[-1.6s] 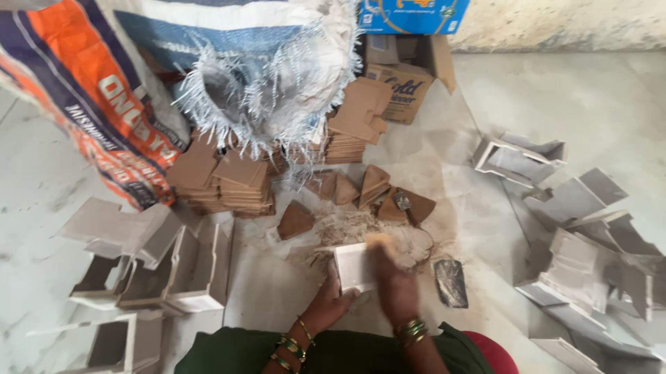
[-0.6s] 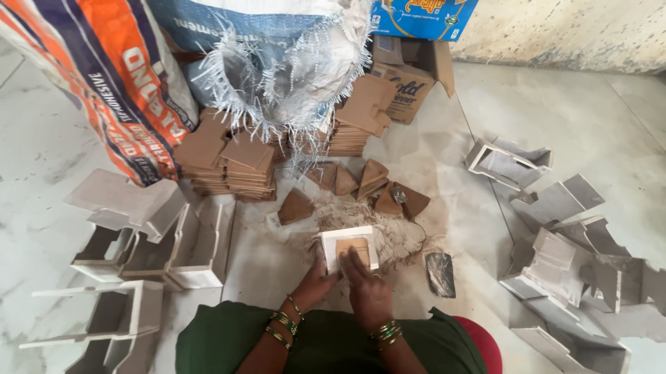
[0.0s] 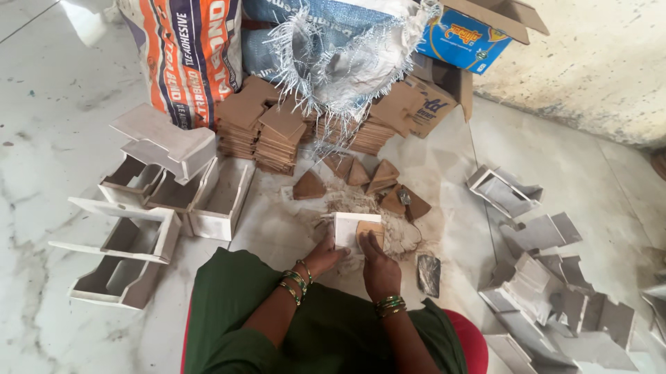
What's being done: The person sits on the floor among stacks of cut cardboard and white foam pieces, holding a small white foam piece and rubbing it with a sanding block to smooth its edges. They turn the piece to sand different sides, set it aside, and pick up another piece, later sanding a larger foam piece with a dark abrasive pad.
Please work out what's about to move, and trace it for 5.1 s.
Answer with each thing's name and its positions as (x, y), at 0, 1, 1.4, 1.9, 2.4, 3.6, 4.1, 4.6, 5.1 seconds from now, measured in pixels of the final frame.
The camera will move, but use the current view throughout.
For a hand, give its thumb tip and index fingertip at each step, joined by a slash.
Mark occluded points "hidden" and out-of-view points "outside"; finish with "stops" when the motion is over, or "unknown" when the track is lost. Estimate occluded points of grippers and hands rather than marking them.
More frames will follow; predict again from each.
white foam box piece: (352, 230) (350, 227) (347, 236) (341, 234) (342, 237) (347, 242) (349, 243) (364, 252) (350, 251)
tan sandpaper piece: (369, 233) (370, 231) (370, 236) (364, 239) (373, 243) (375, 239) (357, 244) (348, 244) (354, 236)
left hand: (356, 247)/(343, 217) (360, 242)/(346, 207) (350, 244)/(350, 230) (329, 228)/(340, 231) (329, 233)/(336, 235) (336, 236)/(343, 237) (333, 237)/(344, 244) (330, 241)/(347, 245) (335, 241)/(340, 255)
right hand: (368, 255)/(361, 234) (370, 253)/(363, 233) (374, 263)/(367, 241) (367, 269)/(358, 243) (374, 274)/(363, 247) (373, 271)/(366, 243) (363, 277)/(353, 248) (353, 275)/(344, 250) (362, 270)/(352, 242)

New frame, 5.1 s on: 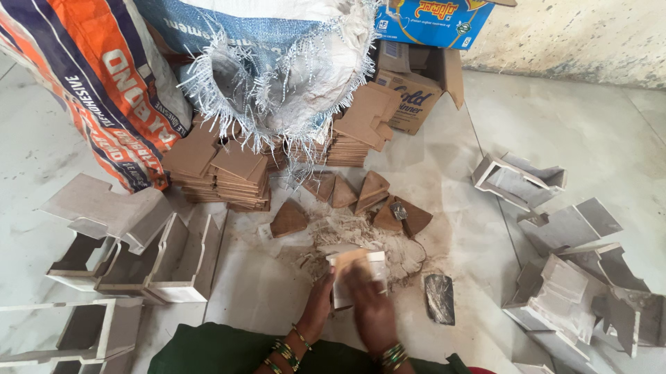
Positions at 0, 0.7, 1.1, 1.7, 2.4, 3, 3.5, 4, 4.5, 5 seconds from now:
white foam box piece: (352, 276) (347, 269) (345, 267) (346, 271) (339, 272) (350, 281) (340, 266) (341, 261) (333, 244) (332, 246)
tan sandpaper piece: (351, 263) (365, 261) (366, 259) (380, 260) hidden hidden (365, 264) (363, 258) hidden hidden
left hand: (333, 269)/(342, 282) (348, 277)/(355, 276) (345, 270)/(352, 271) (334, 269)/(342, 269) (322, 262)/(330, 266) (339, 269)/(315, 257) (332, 267)/(326, 256) (332, 271)/(331, 263) (326, 269)/(328, 261) (326, 270)/(327, 263)
right hand: (366, 299)/(348, 271) (374, 293)/(360, 267) (376, 293)/(360, 267) (379, 296)/(369, 270) (372, 288)/(368, 274) (354, 304)/(353, 289) (367, 299)/(365, 272) (374, 301)/(370, 273) (370, 300)/(368, 275) (367, 300)/(365, 277)

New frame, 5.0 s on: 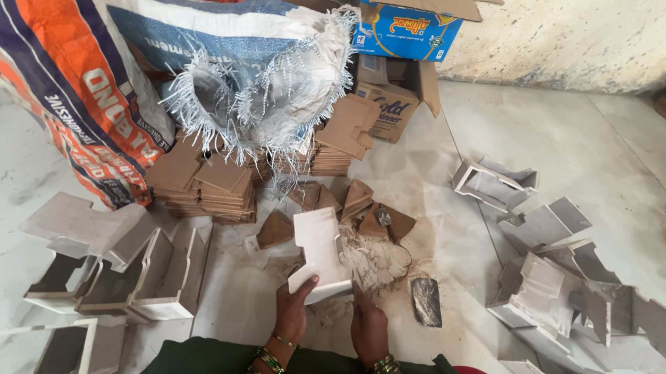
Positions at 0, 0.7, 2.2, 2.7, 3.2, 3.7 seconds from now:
tan sandpaper piece: hidden hidden (347, 280) (368, 269) (333, 289) (332, 293)
left hand: (316, 279)/(316, 272) (317, 276)/(318, 267) (334, 297)/(326, 286) (331, 298)/(324, 281) (320, 296)/(320, 283) (326, 290)/(324, 279)
right hand: (357, 307)/(355, 284) (362, 301)/(357, 277) (360, 318)/(341, 286) (374, 300)/(363, 272) (336, 336)/(335, 285) (331, 293)/(326, 276)

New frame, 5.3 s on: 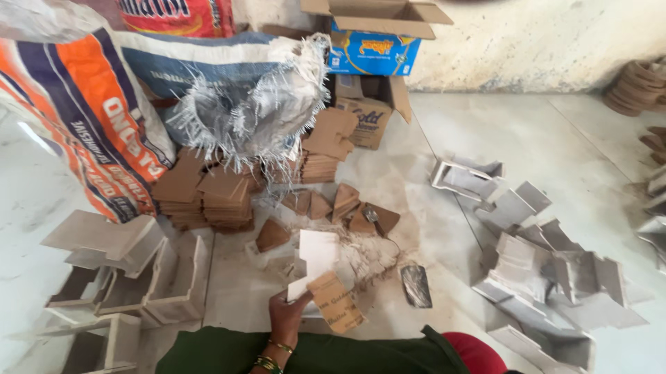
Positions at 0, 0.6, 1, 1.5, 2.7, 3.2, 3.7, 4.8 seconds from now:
white foam box piece: (315, 263) (318, 262) (316, 264) (318, 263) (319, 245) (320, 248) (321, 243) (326, 254)
tan sandpaper piece: (335, 302) (336, 303) (333, 307) (334, 306) (335, 293) (337, 295) (338, 292) (336, 279)
left hand: (310, 292)/(309, 288) (313, 292)/(312, 288) (309, 295)/(308, 291) (311, 295)/(311, 290) (309, 284)/(308, 276) (313, 285)/(311, 276) (314, 283)/(312, 272) (324, 295)/(320, 281)
right hand: (632, 160)/outside (454, 189)/(478, 156) (432, 197)/(455, 161) (417, 217)/(441, 175) unknown

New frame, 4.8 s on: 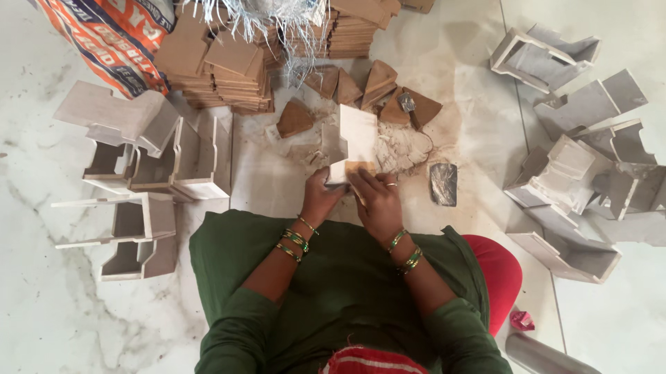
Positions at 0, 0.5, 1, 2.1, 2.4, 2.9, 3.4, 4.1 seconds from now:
white foam box piece: (352, 143) (356, 138) (350, 139) (347, 143) (358, 153) (367, 162) (337, 183) (341, 177)
tan sandpaper piece: (360, 171) (349, 171) (351, 176) (373, 168) (375, 165) (358, 173) (367, 168) (372, 169)
left hand: (346, 184)/(343, 170) (348, 181)/(341, 170) (348, 184)/(341, 170) (349, 185)/(339, 172) (354, 195)/(342, 182) (350, 196)/(340, 183) (309, 157)/(306, 174) (312, 155)/(305, 172)
right hand: (355, 196)/(347, 175) (351, 196)/(343, 175) (359, 202)/(350, 178) (365, 201)/(361, 180) (363, 196)/(360, 174) (367, 195)/(360, 173) (361, 193)/(355, 176) (366, 192)/(362, 173)

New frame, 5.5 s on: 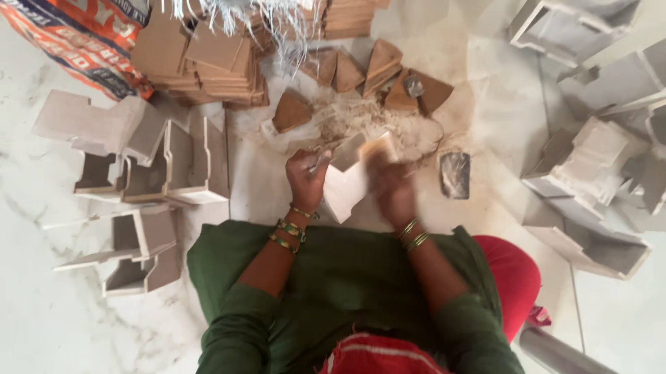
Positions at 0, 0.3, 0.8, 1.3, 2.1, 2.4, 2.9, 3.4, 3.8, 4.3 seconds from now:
white foam box piece: (349, 178) (348, 177) (354, 167) (374, 157) (341, 152) (338, 150) (341, 152) stops
tan sandpaper piece: (375, 152) (367, 154) (403, 160) (409, 171) (369, 147) (358, 162) (365, 157) (361, 157) (370, 153) (386, 147)
left hand: (329, 154)/(320, 166) (332, 157)/(320, 170) (325, 153)/(312, 166) (352, 169)/(342, 161) (360, 171)/(358, 170) (354, 176)/(356, 165) (361, 176)/(360, 163) (362, 180)/(362, 167) (362, 177)/(362, 163) (359, 176)/(357, 164)
right hand: (374, 178)/(368, 159) (375, 176)/(373, 152) (399, 151)/(402, 141) (391, 161)/(392, 158) (377, 180)/(369, 155) (367, 192)/(349, 167) (375, 181)/(358, 160) (383, 184)/(362, 158) (386, 181)/(365, 157) (387, 182)/(369, 155)

